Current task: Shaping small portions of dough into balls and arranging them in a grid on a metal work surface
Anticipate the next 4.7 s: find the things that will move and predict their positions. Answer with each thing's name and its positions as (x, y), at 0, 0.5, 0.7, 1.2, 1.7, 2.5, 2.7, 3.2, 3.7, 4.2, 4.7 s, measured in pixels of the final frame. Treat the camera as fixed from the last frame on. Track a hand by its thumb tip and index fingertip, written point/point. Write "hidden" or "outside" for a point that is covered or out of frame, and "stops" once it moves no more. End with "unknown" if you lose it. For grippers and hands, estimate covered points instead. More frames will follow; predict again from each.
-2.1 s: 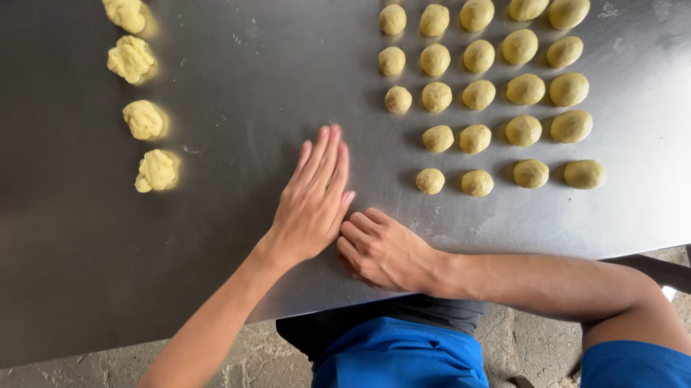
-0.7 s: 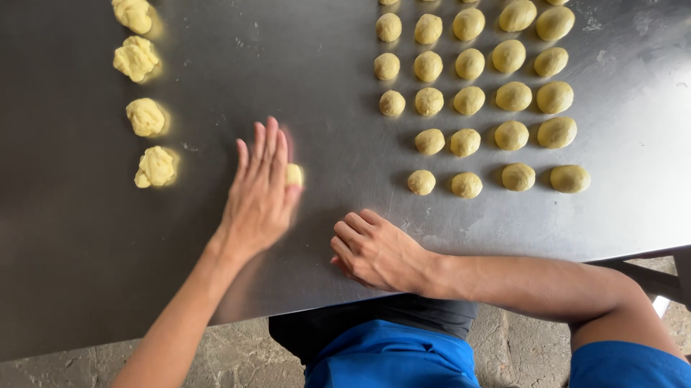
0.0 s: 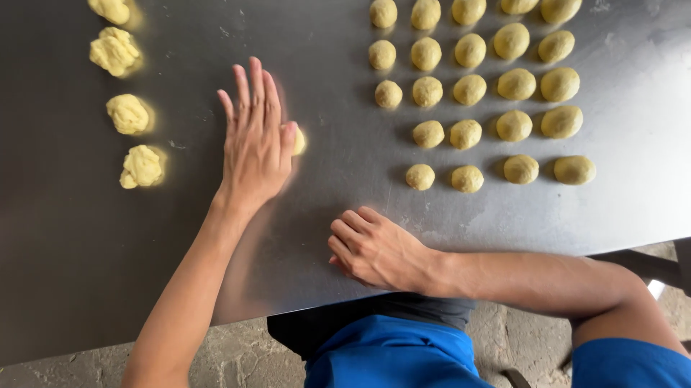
small smooth yellow dough ball: (297, 140) (301, 141) (303, 142) hidden hidden hidden hidden hidden (296, 162) hidden hidden
left hand: (290, 124)/(268, 72) (343, 72)/(315, 17) (299, 132)/(297, 82) (369, 110)/(320, 41) (358, 143)/(327, 85) (355, 111)/(343, 64) (312, 81)/(302, 36) (358, 157)/(345, 107) (298, 166)/(289, 118) (320, 93)/(305, 43) (368, 158)/(351, 97)
right hand: (329, 252)/(346, 247) (327, 253)/(345, 250) (326, 253)/(347, 250) (324, 254)/(346, 251) (324, 253)/(345, 250) (328, 253)/(341, 248) (330, 253)/(346, 250) (328, 252)/(342, 246) (330, 250)/(345, 250) (326, 266)/(347, 250) (326, 273)/(342, 247)

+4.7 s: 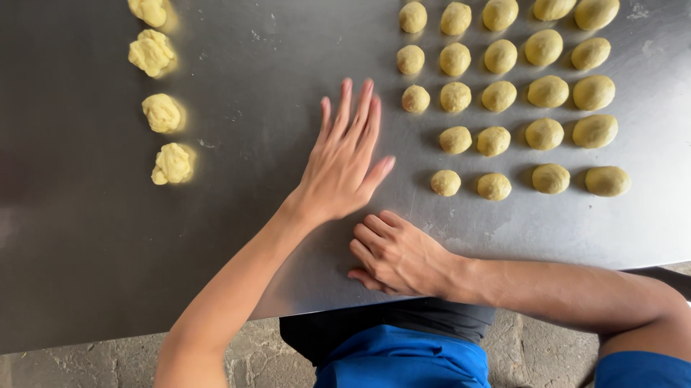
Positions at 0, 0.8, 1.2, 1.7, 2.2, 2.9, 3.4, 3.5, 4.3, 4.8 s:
left hand: (394, 159)/(380, 99) (393, 108)/(376, 55) (369, 110)/(357, 64) (317, 87)/(316, 54) (359, 93)/(339, 45) (335, 105)/(331, 64) (374, 99)/(348, 50) (344, 85)/(318, 40) (316, 125)/(294, 76) (362, 106)/(344, 55)
right hand: (349, 272)/(365, 248) (364, 309)/(369, 262) (366, 307)/(371, 262) (365, 309)/(368, 262) (365, 308)/(368, 262) (359, 307)/(366, 266) (360, 307)/(366, 267) (362, 306)/(367, 267) stops

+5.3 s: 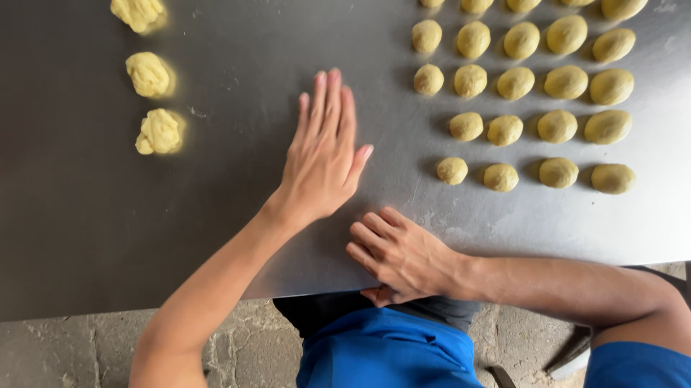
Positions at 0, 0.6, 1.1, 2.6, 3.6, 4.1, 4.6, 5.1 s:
left hand: (372, 146)/(348, 89) (357, 153)/(336, 97) (353, 101)/(343, 67) (217, 117)/(258, 106) (247, 119)/(280, 121) (261, 121)/(274, 134) (188, 97)/(230, 96) (218, 96)/(244, 104)
right hand: (364, 293)/(366, 250) (367, 295)/(366, 253) (368, 295)/(370, 257) (335, 193)/(350, 177) (291, 170)/(313, 141) (314, 143)/(305, 130) (262, 102)/(256, 58) (289, 118)/(278, 82)

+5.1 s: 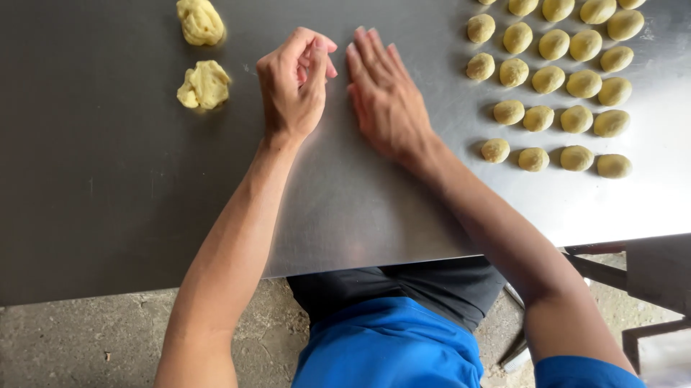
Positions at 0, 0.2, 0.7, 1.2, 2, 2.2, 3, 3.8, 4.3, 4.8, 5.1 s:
right hand: (354, 85)/(350, 47) (392, 119)/(390, 81) (408, 124)/(409, 84) (408, 124)/(411, 86) (343, 93)/(336, 51) (403, 116)/(402, 77) (349, 94)/(343, 55) (388, 142)/(387, 106) (405, 132)/(406, 92) (404, 99)/(412, 58) (374, 117)/(379, 75)

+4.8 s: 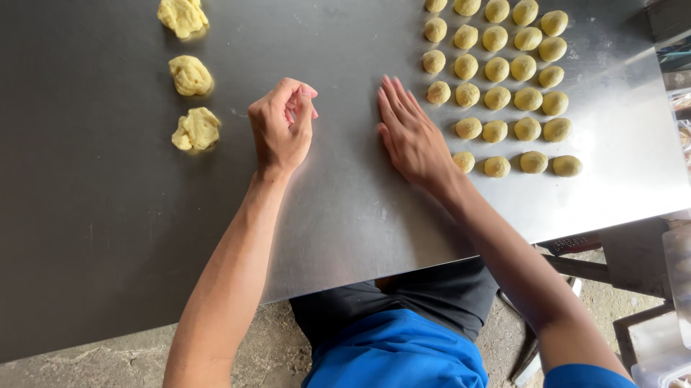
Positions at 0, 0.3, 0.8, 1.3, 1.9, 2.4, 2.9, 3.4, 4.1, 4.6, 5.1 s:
small smooth yellow dough ball: hidden hidden (399, 153) (399, 153) (399, 153) (397, 155) (398, 158) (400, 155) (436, 128) stops
right hand: (378, 126)/(380, 91) (353, 144)/(354, 109) (431, 109)/(418, 94) (408, 174)/(396, 129) (401, 172)/(384, 141) (400, 170)/(383, 151) (399, 164)/(388, 156) (400, 161)/(385, 153) (435, 139)/(425, 126) (461, 116)/(448, 102) (421, 153)/(420, 135)

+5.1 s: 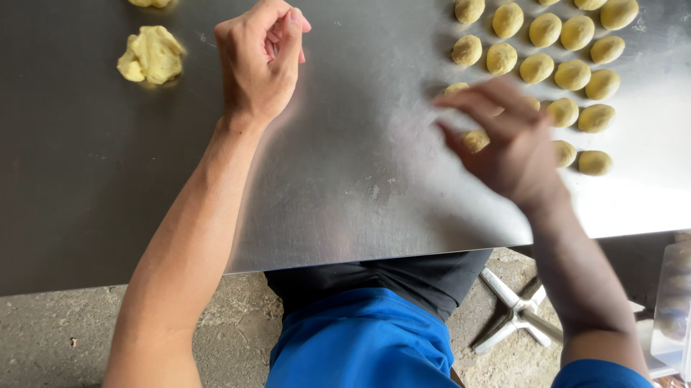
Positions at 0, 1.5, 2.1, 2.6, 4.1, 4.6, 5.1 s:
rough yellow dough lump: hidden outside (390, 100) hidden hidden hidden hidden
left hand: (295, 11)/(304, 37) outside (421, 78)/(397, 12) (424, 114)/(402, 44) (380, 55)/outside (420, 105)/(410, 30) (382, 151)/(371, 80)
right hand: (431, 129)/(435, 107) (357, 270)/(350, 240) (356, 267)/(351, 250) (359, 261)/(356, 256) (376, 257)/(400, 248) (367, 257)/(388, 249) (367, 256)/(389, 249)

